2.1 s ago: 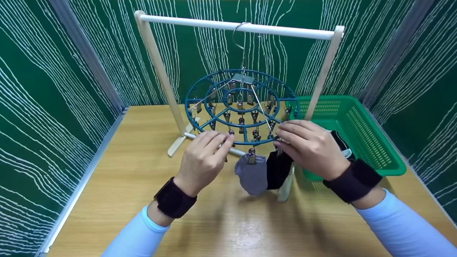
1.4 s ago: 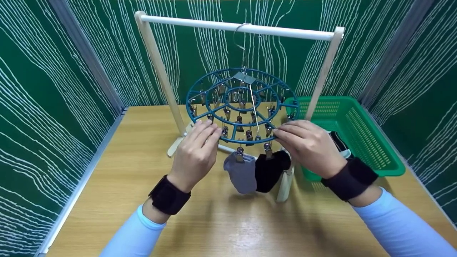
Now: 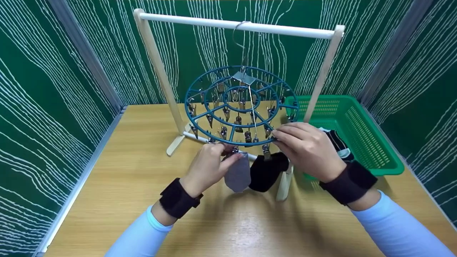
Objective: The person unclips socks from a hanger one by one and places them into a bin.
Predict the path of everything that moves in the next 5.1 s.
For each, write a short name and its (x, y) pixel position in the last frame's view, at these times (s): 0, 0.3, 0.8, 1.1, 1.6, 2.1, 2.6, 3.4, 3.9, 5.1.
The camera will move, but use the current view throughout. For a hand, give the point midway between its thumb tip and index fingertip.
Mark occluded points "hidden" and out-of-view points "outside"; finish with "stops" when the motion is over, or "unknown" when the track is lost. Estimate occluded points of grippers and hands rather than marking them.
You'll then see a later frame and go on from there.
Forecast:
gray sock: (238, 173) (238, 173) (238, 173) (238, 173) (242, 173) (243, 174) (241, 178) (256, 187) (289, 166) (331, 121)
right hand: (283, 136) (287, 141) (267, 177) (260, 175) (252, 173) (252, 177) (254, 184) (269, 190) (300, 165) (334, 110)

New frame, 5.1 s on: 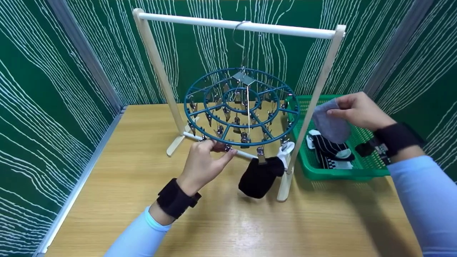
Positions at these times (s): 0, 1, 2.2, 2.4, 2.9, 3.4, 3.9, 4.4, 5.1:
gray sock: (331, 122) (336, 145) stops
left hand: (241, 149) (240, 150) (242, 154) (247, 149) (244, 142) (233, 138) (219, 133) (227, 148) (246, 151)
right hand: (335, 110) (345, 140) (334, 107) (331, 108) (324, 120) (297, 136) (277, 138) (270, 139) (270, 139)

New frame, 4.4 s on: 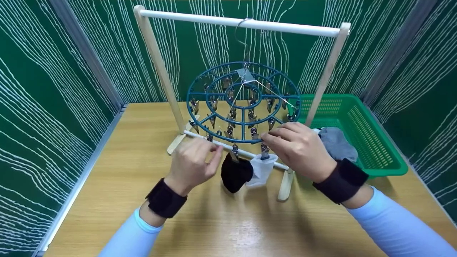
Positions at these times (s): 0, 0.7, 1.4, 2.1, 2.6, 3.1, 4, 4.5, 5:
black sock: (236, 173) (236, 173) (236, 173) (236, 173) (236, 173) (235, 174) (241, 173) (245, 192) (265, 190)
left hand: (229, 147) (247, 150) (247, 155) (247, 154) stops
right hand: (272, 138) (272, 138) (275, 142) (263, 181) (260, 173) (251, 168) (251, 170) (258, 191) (276, 190)

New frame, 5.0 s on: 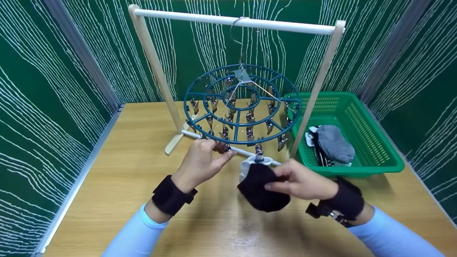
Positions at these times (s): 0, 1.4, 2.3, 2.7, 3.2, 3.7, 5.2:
black sock: (262, 188) (342, 114) (332, 137) (335, 142) stops
left hand: (241, 152) (240, 151) (241, 151) (238, 151) (239, 151) (238, 150) (230, 156)
right hand: (274, 188) (351, 106) (341, 127) (350, 134) (352, 119) (344, 98) (280, 136)

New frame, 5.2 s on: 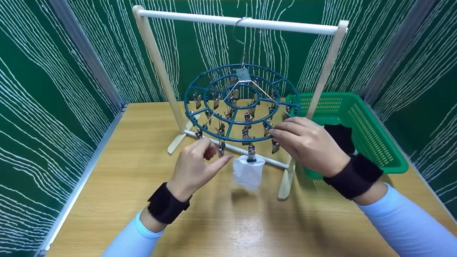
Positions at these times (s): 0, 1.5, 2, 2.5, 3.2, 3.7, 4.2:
left hand: (232, 156) (255, 153) (255, 151) (255, 150) (254, 149) (253, 149) (250, 145)
right hand: (282, 136) (276, 140) (267, 177) (257, 168) (250, 165) (250, 167) (254, 176)

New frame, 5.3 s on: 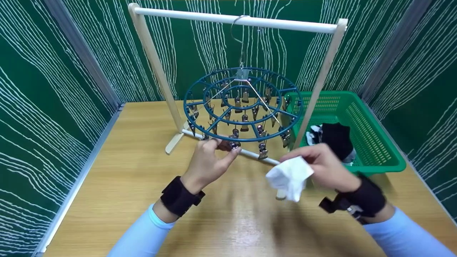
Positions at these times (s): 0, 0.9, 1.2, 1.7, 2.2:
white sock: (290, 178) (337, 129) (341, 128) (337, 137) (334, 134)
right hand: (293, 162) (346, 114) (346, 112) (343, 122) (349, 128)

